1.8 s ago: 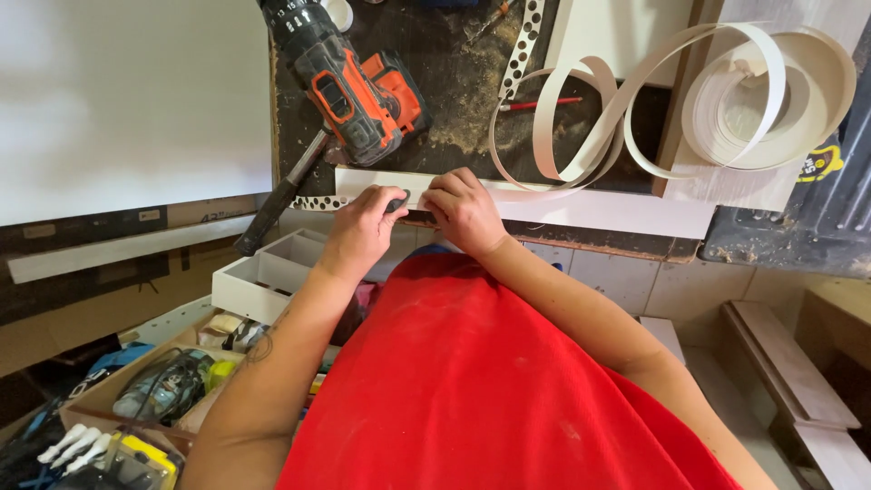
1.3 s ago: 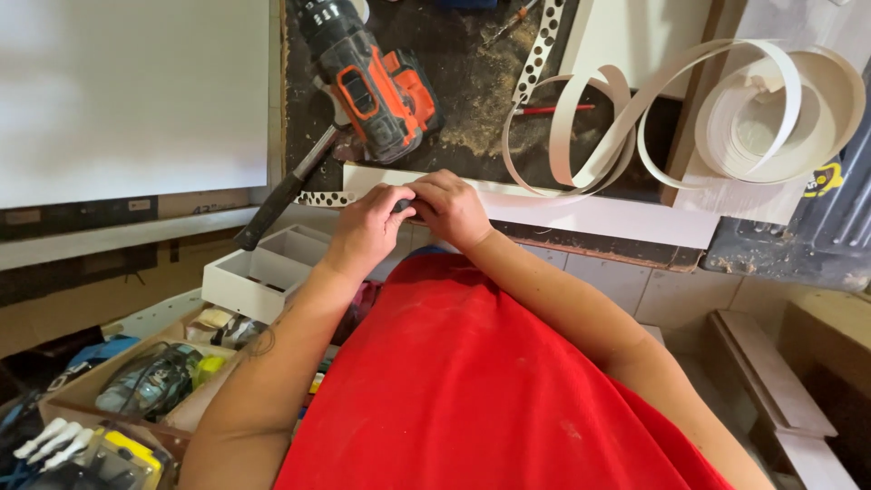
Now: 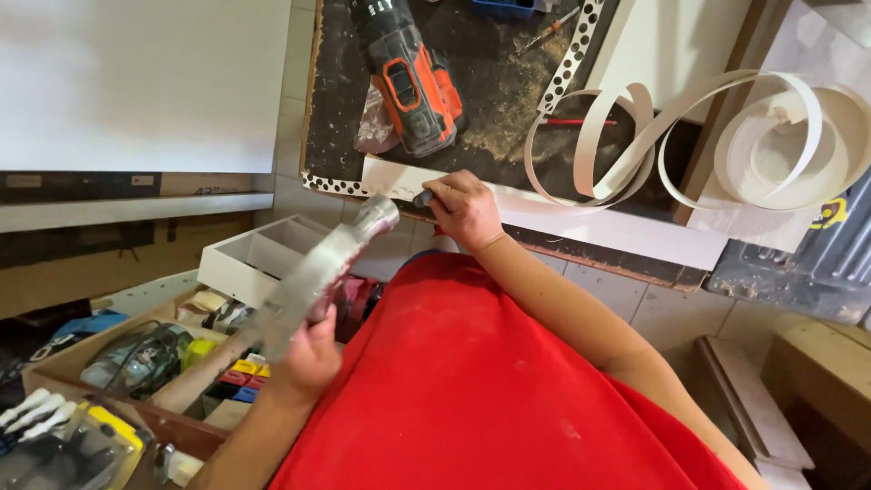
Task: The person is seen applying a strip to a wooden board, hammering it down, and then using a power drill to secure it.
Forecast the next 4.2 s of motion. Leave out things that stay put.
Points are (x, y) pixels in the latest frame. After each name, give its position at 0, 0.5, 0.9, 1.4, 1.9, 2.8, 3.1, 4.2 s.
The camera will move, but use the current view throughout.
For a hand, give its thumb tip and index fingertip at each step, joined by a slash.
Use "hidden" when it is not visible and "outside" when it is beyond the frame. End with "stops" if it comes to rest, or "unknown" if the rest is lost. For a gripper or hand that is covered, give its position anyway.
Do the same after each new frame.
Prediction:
claw hammer with black grip: (316, 279) (365, 261) (303, 187) (313, 166) stops
black hollow hole punch: (423, 199) (427, 197) (426, 199) (429, 201) (381, 175) (404, 205) (413, 205) (575, 206)
left hand: (338, 301)/(318, 283) (370, 289)/(342, 282) (322, 193)/(297, 201) (382, 182)/(351, 153) (368, 168)/(369, 166) (376, 187)/(392, 196) (400, 201)/(409, 213) (517, 237)/(520, 231)
right hand: (430, 198)/(425, 187) (432, 199)/(427, 188) (431, 199)/(423, 187) (432, 197)/(424, 188) (452, 197)/(451, 195) (427, 218)/(435, 193) (413, 210)/(419, 193) (585, 198)/(551, 206)

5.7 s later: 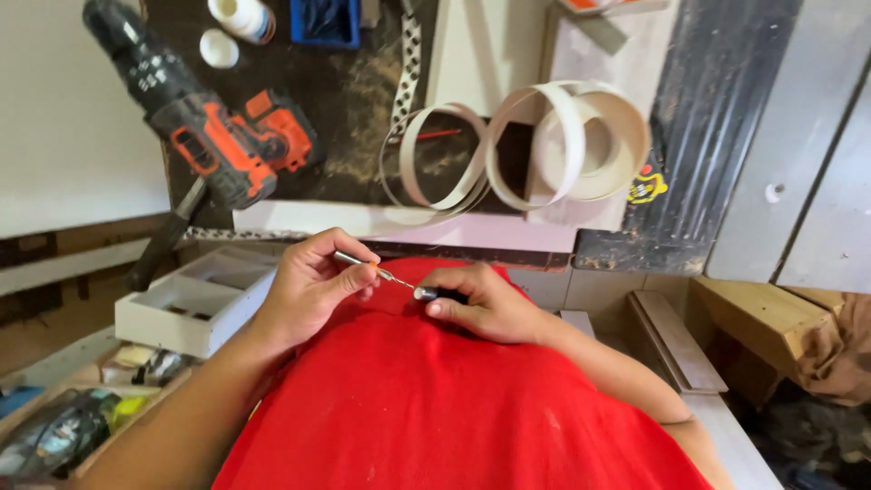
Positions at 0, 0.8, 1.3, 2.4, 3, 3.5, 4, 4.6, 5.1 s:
black hollow hole punch: (438, 294) (312, 317) (301, 324) (313, 345) (312, 345) (304, 348) (315, 355) (319, 349) (318, 346)
small metal drill bit: (373, 269) (265, 321) (263, 327) (280, 350) (274, 351) (245, 349) (283, 355) stops
left hand: (375, 270)/(375, 257) (276, 327)/(277, 326) (276, 328)/(279, 324) (293, 347)/(284, 352) (288, 349)/(279, 341) (260, 349)/(257, 344) (294, 363)/(280, 357) (296, 360)/(282, 360) (299, 354)/(285, 354)
right hand: (427, 310)/(418, 307) (307, 329)/(315, 326) (291, 336)/(312, 328) (307, 359)/(332, 348) (306, 359)/(330, 350) (297, 358)/(320, 351) (308, 367)/(333, 358) (312, 364)/(337, 354) (310, 359)/(335, 350)

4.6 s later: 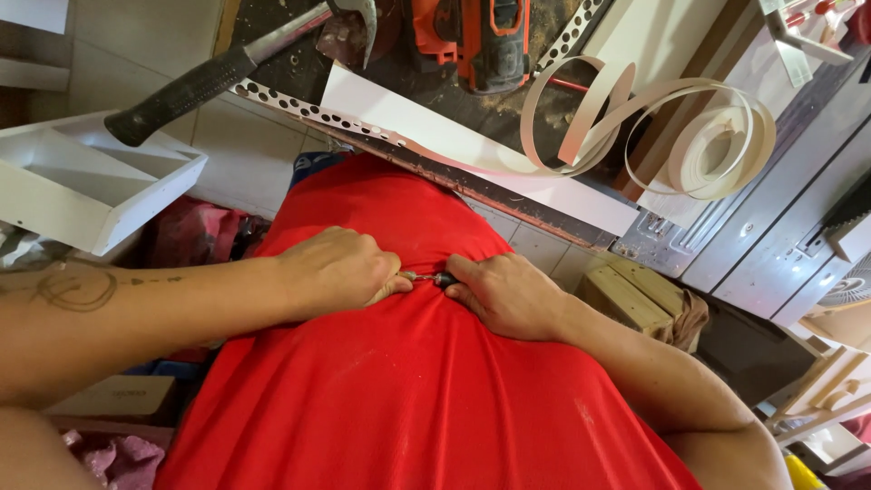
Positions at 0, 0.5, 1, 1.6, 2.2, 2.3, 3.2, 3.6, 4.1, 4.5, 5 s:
black hollow hole punch: (446, 279) (446, 275) (453, 274) (453, 270) (446, 278) (445, 277) (445, 272) (502, 222) (582, 207) (615, 196) (576, 181)
small metal drill bit: (411, 275) (411, 271) (417, 265) (413, 265) (410, 275) (410, 275) (411, 273) (423, 198) (502, 84) (509, 74) hidden
left hand: (409, 285)/(371, 282) (412, 279)/(375, 275) (412, 274)/(381, 260) (409, 281)/(374, 262) (413, 284)/(372, 276) (410, 288)/(371, 281) (411, 285)/(376, 282) (416, 214)/(394, 212) (488, 102)/(468, 104) (490, 96)/(463, 95) (477, 101)/(456, 75)
right hand: (445, 293)/(459, 287) (445, 288)/(457, 283) (454, 281)/(454, 280) (454, 278)/(454, 276) (447, 289)/(452, 282) (447, 286)/(453, 280) (444, 282)/(452, 278) (498, 228)/(491, 228) (587, 215)/(555, 216) (624, 202)/(586, 212) (587, 187)/(553, 195)

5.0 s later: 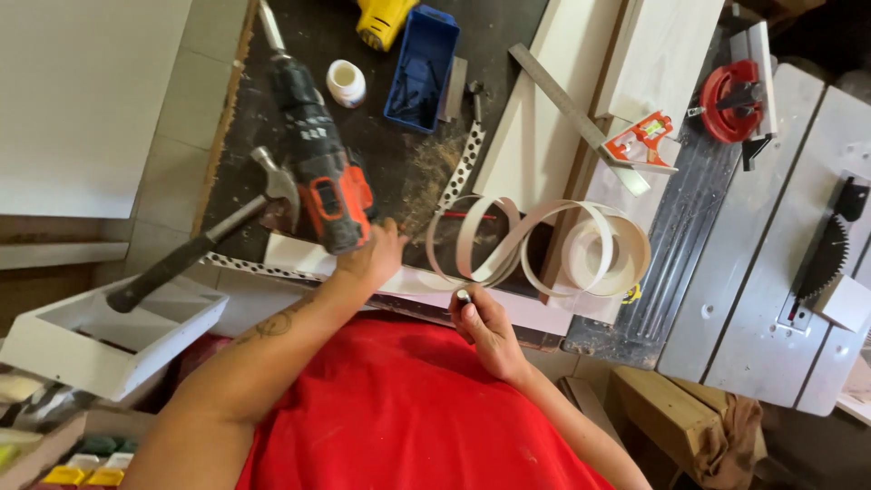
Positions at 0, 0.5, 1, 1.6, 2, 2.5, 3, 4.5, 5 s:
orange and black cordless drill: (320, 166) (320, 166) (325, 161) (221, 300) (138, 377) (75, 384) (40, 378) (112, 312) (361, 144)
black hollow hole punch: (463, 299) (307, 318) (305, 354) (400, 363) (361, 372) (322, 392) (318, 392) (363, 365) hidden
left hand: (404, 238)/(386, 221) (207, 266)/(185, 254) (363, 235)/(334, 182) (183, 304)/(218, 314) (138, 405)/(99, 392) (80, 412)/(74, 398) (49, 375)/(44, 364) (118, 334)/(115, 323) (353, 151)/(376, 152)
right hand: (468, 304)/(450, 313) (299, 324)/(295, 329) (299, 359)/(294, 352) (409, 371)/(398, 372) (366, 380)/(362, 379) (319, 402)/(325, 396) (315, 404)/(319, 396) (362, 378)/(366, 378) (471, 360)/(455, 377)

